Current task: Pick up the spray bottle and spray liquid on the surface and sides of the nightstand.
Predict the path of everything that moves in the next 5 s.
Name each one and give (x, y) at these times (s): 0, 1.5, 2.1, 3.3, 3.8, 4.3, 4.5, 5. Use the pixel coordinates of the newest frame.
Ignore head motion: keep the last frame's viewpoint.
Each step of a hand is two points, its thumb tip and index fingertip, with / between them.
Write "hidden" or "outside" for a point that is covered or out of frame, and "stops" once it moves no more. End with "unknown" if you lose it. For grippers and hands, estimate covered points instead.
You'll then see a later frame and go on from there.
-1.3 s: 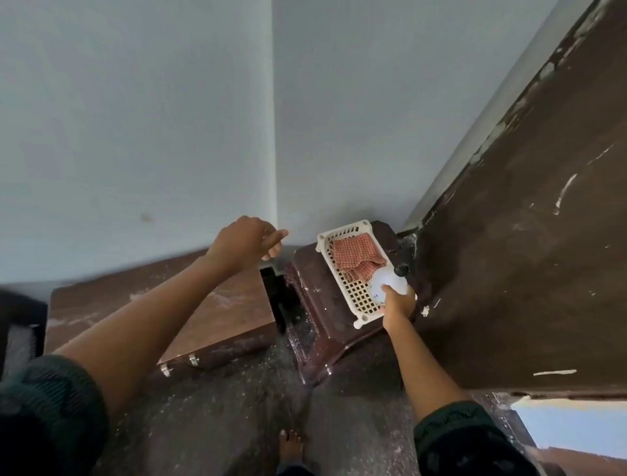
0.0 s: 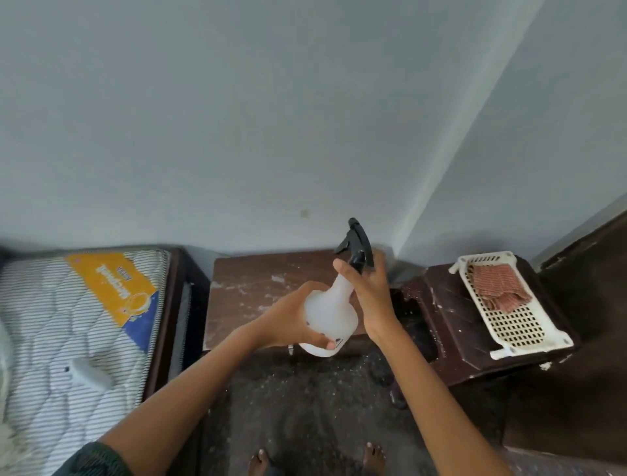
white spray bottle with black trigger: (334, 307) (353, 357) (374, 363) (358, 316) (329, 315) (300, 314) (292, 315) (285, 331)
left hand: (336, 343)/(333, 288) (281, 328)/(286, 324) (257, 336)/(255, 316) (232, 333)/(231, 316) (222, 336)/(224, 321) (212, 337)/(214, 323) (209, 337)/(210, 321) (207, 341)/(208, 327)
right hand: (330, 263)/(349, 250) (354, 312)/(350, 319) (362, 317)/(362, 329) (343, 274)/(343, 284) (309, 275)/(309, 286) (278, 274)/(279, 285) (266, 279)/(266, 288) (252, 301)/(252, 310)

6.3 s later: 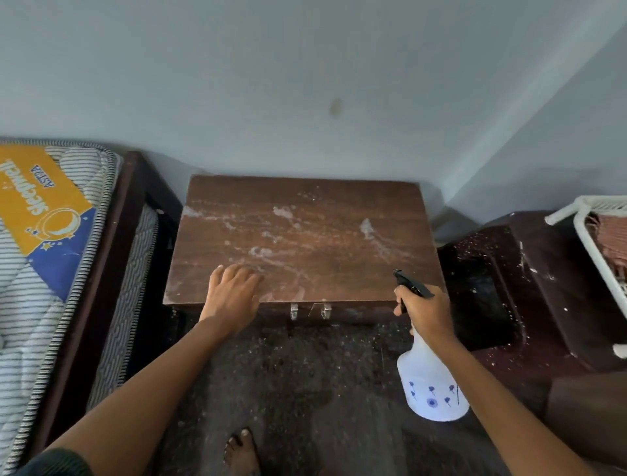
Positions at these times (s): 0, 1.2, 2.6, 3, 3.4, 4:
white spray bottle with black trigger: (429, 369) (371, 302) (385, 429) (305, 414) (294, 382) (281, 416)
left hand: (257, 292)/(263, 271) (241, 285)/(246, 259) (215, 367)/(226, 347) (202, 373)/(211, 359) (227, 337)/(233, 323) (219, 349)/(221, 336)
right hand: (397, 286)/(393, 303) (331, 235)/(329, 246) (348, 369)/(348, 370) (281, 372)/(279, 371) (273, 352)/(274, 350) (267, 378)/(264, 381)

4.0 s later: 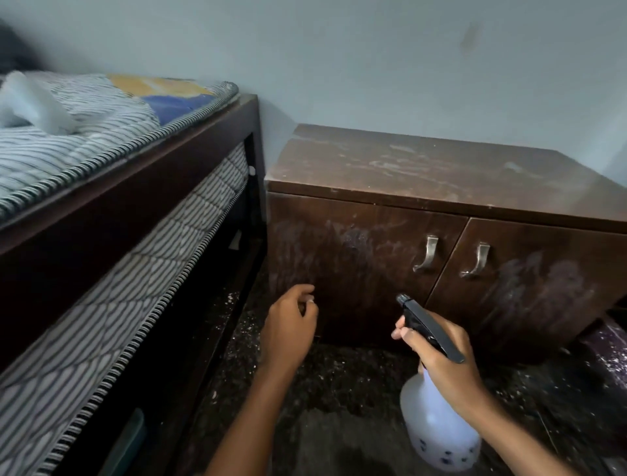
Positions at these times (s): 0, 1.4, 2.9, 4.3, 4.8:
white spray bottle with black trigger: (436, 407) (405, 405) (479, 451) outside outside
left hand: (308, 297)/(312, 283) (278, 318)/(280, 306) (314, 325)/(316, 319) (468, 344)/(473, 336) (496, 351)/(507, 344)
right hand: (401, 328)/(397, 330) (380, 305)/(371, 321) (449, 352)/(446, 370) (589, 366)/(576, 375) outside

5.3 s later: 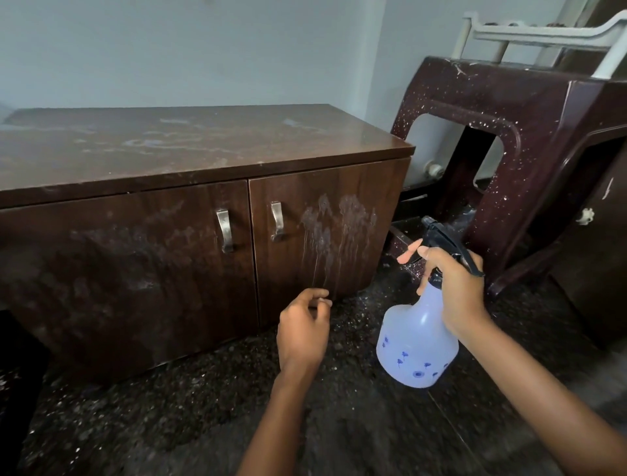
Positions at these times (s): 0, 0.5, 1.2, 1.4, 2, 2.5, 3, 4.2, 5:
white spray bottle with black trigger: (421, 329) (424, 335) (430, 367) (431, 374) (436, 382) (432, 372) (430, 315) (405, 337) (351, 213)
left hand: (321, 300)/(329, 292) (314, 302)/(324, 296) (313, 304)/(322, 297) (314, 304)/(322, 298) (304, 307)/(313, 300) (297, 310)/(305, 300) (298, 307)/(304, 298) (263, 312)/(271, 303) (378, 248)/(344, 193)
right hand: (421, 245)/(410, 255) (430, 262)/(423, 264) (416, 290)/(405, 300) (407, 298)/(398, 308) (427, 306)/(419, 314) (404, 287)/(395, 307) (421, 233)/(407, 248) (389, 266)/(381, 274) (338, 108)/(318, 111)

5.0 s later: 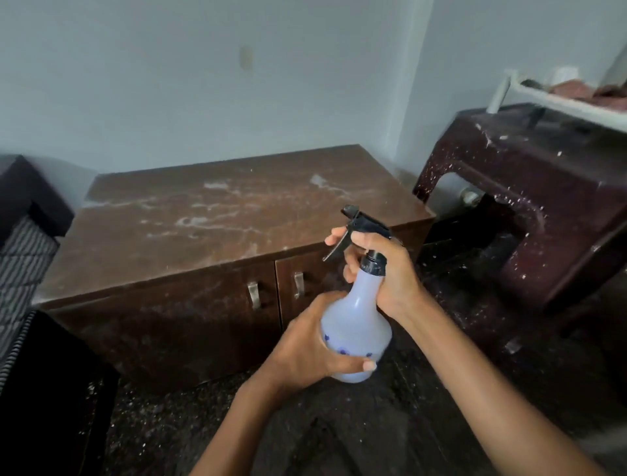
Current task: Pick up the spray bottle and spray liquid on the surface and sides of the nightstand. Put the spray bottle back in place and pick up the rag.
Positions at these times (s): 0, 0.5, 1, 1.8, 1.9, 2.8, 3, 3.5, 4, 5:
white spray bottle with black trigger: (359, 314) (442, 89) outside outside outside outside outside outside outside hidden
red checkered rag: (591, 93) (591, 93) (591, 93) (591, 93) (562, 87) (554, 82) (555, 23) (438, 94) (282, 112) (244, 146)
left hand: (374, 365)/(353, 298) outside outside (558, 64)/(561, 70) (542, 64)/(544, 71) (553, 14)/(542, 8) outside outside outside (106, 39)/(57, 17)
right hand: (348, 238)/(332, 233) outside outside outside (611, 39)/(609, 39) outside outside (531, 14)/(526, 4) (324, 12)/(302, 4) (310, 41)/(287, 23)

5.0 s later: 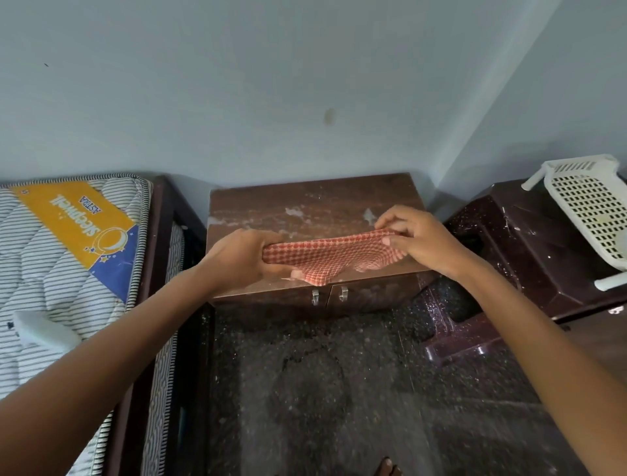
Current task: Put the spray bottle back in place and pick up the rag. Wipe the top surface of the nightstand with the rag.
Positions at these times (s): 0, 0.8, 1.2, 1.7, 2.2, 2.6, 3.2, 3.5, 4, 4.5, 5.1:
red checkered rag: (333, 254) (320, 255) (415, 249) (408, 234) (425, 229) (408, 237) (401, 227) (418, 211) (407, 219) (379, 197) (382, 182)
left hand: (299, 274)/(282, 265) (312, 246)/(326, 237) (396, 234)/(403, 246) (351, 258)/(328, 225) (356, 266)/(331, 229) stops
right hand: (383, 239)/(373, 232) (363, 250)/(355, 242) (436, 248)/(410, 239) (391, 240)/(405, 227) (402, 234)/(414, 223) (388, 259)/(389, 243) (378, 243)/(380, 229) (399, 217)/(407, 206) (389, 243)/(385, 228) (358, 211)/(358, 198) (359, 190)/(363, 177)

